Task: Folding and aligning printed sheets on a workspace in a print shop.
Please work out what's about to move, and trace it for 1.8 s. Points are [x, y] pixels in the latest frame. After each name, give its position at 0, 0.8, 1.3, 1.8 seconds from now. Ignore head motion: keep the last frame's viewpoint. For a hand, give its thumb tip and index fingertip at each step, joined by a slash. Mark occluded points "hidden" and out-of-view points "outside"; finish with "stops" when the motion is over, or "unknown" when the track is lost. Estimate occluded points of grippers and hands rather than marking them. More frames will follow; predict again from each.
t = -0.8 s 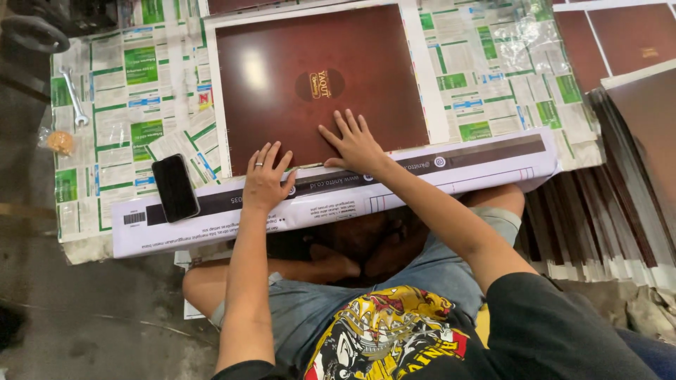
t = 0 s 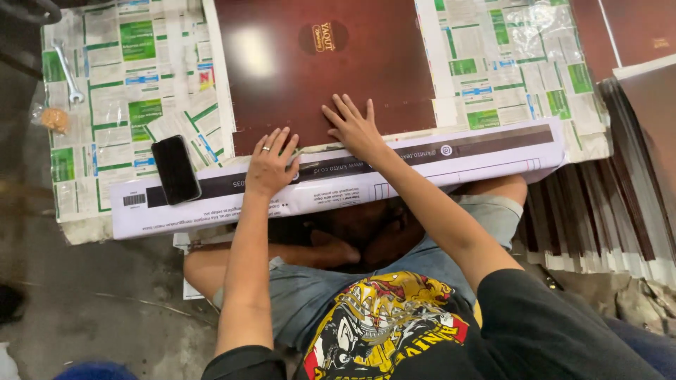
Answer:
glossy maroon printed sheet with gold logo: [324, 39] [317, 6] [319, 10] outside
right hand: [329, 130]/[326, 106] [324, 92]/[332, 58] [320, 78]/[331, 42] [321, 104]/[330, 65]

